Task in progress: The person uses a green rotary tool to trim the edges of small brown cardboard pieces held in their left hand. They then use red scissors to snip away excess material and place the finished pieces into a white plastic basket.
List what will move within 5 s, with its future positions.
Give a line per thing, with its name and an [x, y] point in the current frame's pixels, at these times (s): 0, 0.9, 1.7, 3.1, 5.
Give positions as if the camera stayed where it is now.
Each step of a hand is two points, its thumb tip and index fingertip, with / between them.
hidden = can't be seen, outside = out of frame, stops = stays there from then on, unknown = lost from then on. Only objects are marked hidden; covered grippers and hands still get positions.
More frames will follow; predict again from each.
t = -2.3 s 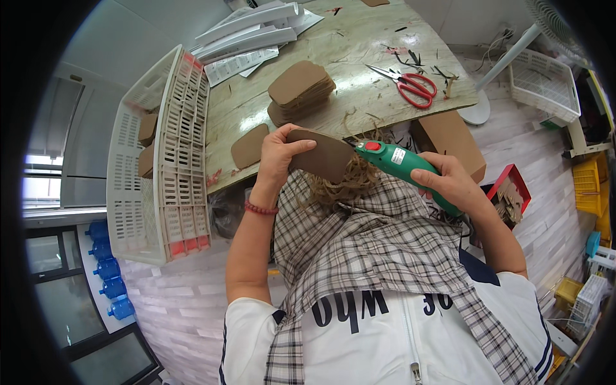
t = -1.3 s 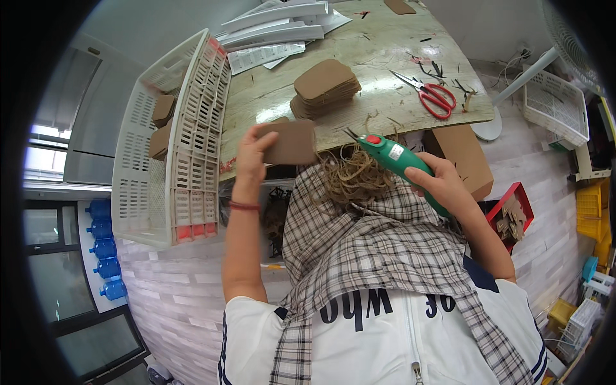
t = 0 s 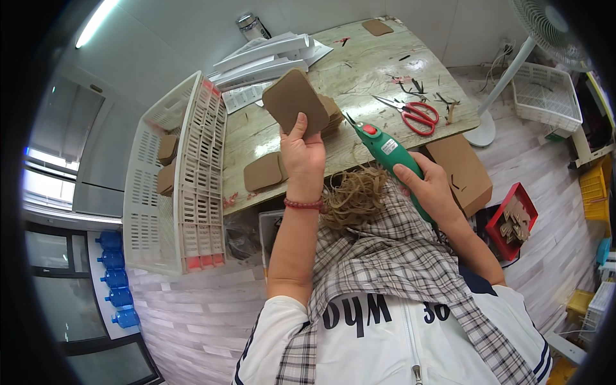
green electric cutter: [393, 156] [398, 140] [415, 166] [398, 189] [393, 156]
brown cardboard piece: [295, 103] [344, 120] [341, 145] [337, 187] [263, 169]
left hand: [300, 114]/[289, 105] [351, 129]/[339, 116] [335, 153]/[333, 134] [335, 178]/[333, 168] [309, 114]/[297, 104]
right hand: [396, 168]/[395, 164] [401, 153]/[400, 151] [419, 176]/[416, 174] [402, 197]/[400, 194] [396, 168]/[395, 165]

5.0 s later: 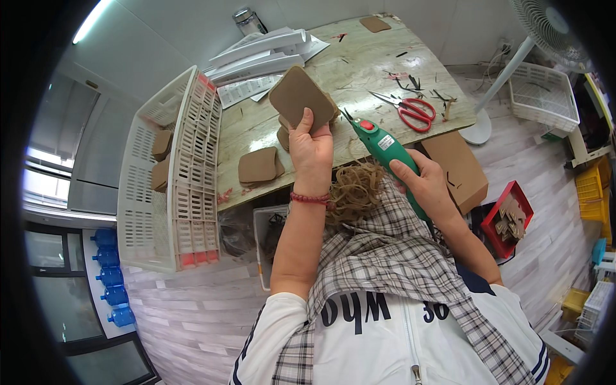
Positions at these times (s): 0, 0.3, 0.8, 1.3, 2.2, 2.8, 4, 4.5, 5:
green electric cutter: [390, 152] [391, 150] [398, 135] [414, 147] [407, 168] [395, 184] [391, 173] [394, 167] [387, 156]
brown cardboard piece: [301, 101] [313, 101] [342, 115] [338, 130] [335, 167] [324, 181] [256, 165] stops
brown cardboard piece: hidden hidden [304, 110] [304, 110] [304, 110] [304, 110] [304, 110] [294, 99] [305, 107]
left hand: [305, 108]/[293, 99] [318, 111]/[305, 101] [350, 127]/[337, 113] [336, 140]/[329, 124] [324, 168]/[324, 152] [320, 168]/[320, 161] [298, 122]/[283, 105] [296, 112]/[285, 106] [313, 115]/[301, 105]
right hand: [393, 164]/[391, 160] [394, 162]/[391, 159] [400, 148]/[399, 149] [418, 158]/[414, 158] [412, 176]/[410, 178] [399, 192]/[398, 190] [397, 184]/[396, 181] [398, 177]/[397, 173] [390, 169]/[390, 163]

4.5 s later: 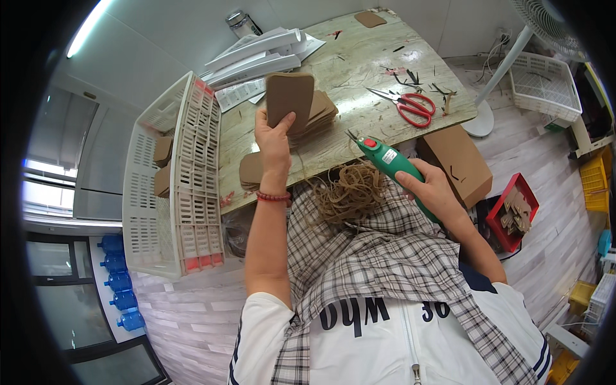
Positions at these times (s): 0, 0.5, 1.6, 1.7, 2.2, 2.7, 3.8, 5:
green electric cutter: [395, 165] [386, 154] [409, 151] [410, 160] [400, 164] [401, 174] [369, 170] [393, 150]
brown cardboard piece: [290, 101] [301, 108] [333, 137] [334, 142] [349, 169] [319, 170] [287, 175] [256, 166]
left hand: [294, 113]/[282, 108] [310, 115]/[298, 106] [334, 147]/[327, 129] [330, 152]/[326, 132] [341, 178]/[343, 157] [312, 161]/[308, 153] [278, 168]/[275, 151] [297, 114]/[287, 104]
right hand: [399, 175]/[398, 171] [389, 167]/[389, 161] [415, 164]/[413, 161] [416, 171]/[414, 167] [405, 175]/[404, 172] [408, 183]/[406, 182] [374, 180]/[373, 177] [396, 165]/[395, 159]

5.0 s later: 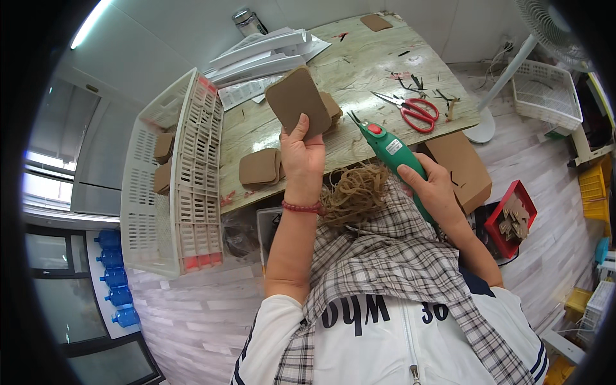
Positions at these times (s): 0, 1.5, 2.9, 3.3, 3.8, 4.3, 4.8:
green electric cutter: [397, 155] [419, 159] [394, 185] [367, 184] [390, 172] [398, 173] [393, 158]
brown cardboard piece: [297, 104] [341, 136] [327, 187] [328, 205] [257, 165] stops
brown cardboard piece: hidden [308, 114] [308, 114] [308, 114] [308, 114] [313, 111] [298, 106]
left hand: [302, 115]/[292, 105] [336, 146]/[330, 129] [327, 176]/[325, 166] [329, 189]/[329, 170] [251, 156]/[240, 145] [305, 120]/[292, 104] [302, 115]/[292, 106]
right hand: [400, 169]/[399, 164] [425, 171]/[420, 165] [397, 193]/[397, 190] [371, 192]/[373, 188] [394, 182]/[395, 180] [403, 184]/[403, 183] [396, 171]/[395, 167]

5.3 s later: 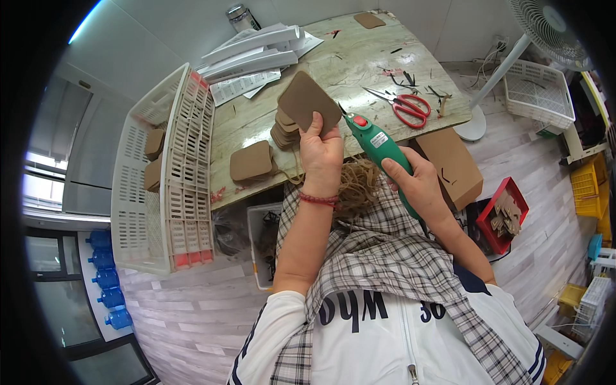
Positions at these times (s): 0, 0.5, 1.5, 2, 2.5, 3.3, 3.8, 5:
green electric cutter: [383, 149] [388, 130] [393, 162] [393, 172] [383, 177] [380, 170] [392, 169] [392, 146]
brown cardboard piece: [309, 105] [335, 117] [339, 165] [307, 166] [318, 179] [254, 158] stops
brown cardboard piece: hidden [301, 106] [301, 106] [301, 106] [301, 106] [301, 106] [302, 108] [331, 117]
left hand: [314, 113]/[303, 104] [343, 129]/[330, 114] [329, 172]/[331, 152] [300, 159]/[297, 151] [316, 170]/[316, 161] [249, 143]/[240, 128] [290, 113]/[280, 100] [342, 128]/[328, 113]
right hand: [385, 163]/[384, 157] [390, 143]/[390, 144] [398, 173]/[396, 171] [399, 180]/[397, 181] [388, 186]/[387, 184] [385, 178]/[386, 179] [397, 180]/[396, 178] [395, 160]/[394, 154]

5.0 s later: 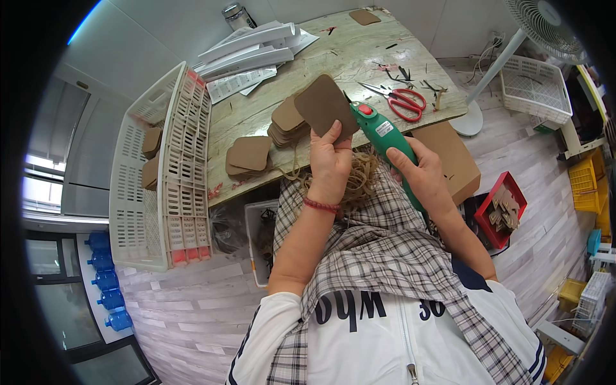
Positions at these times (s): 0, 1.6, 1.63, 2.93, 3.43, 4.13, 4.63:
green electric cutter: [387, 138] [394, 164] [393, 164] [346, 159] [380, 161] [384, 146] [382, 143]
brown cardboard piece: [326, 110] [322, 167] [320, 167] [301, 174] [247, 152] stops
brown cardboard piece: [292, 112] [292, 112] [292, 112] [292, 112] [292, 112] [290, 98] [307, 96]
left hand: [337, 122]/[324, 107] [311, 168]/[315, 156] [311, 167]/[313, 155] [296, 163]/[296, 150] [284, 118]/[270, 100] [293, 109]/[283, 100] [311, 105]/[303, 97]
right hand: [390, 151]/[390, 146] [400, 172]/[399, 173] [400, 172]/[400, 173] [351, 167]/[352, 167] [386, 169]/[386, 169] [388, 158]/[386, 155] [385, 157]/[384, 151]

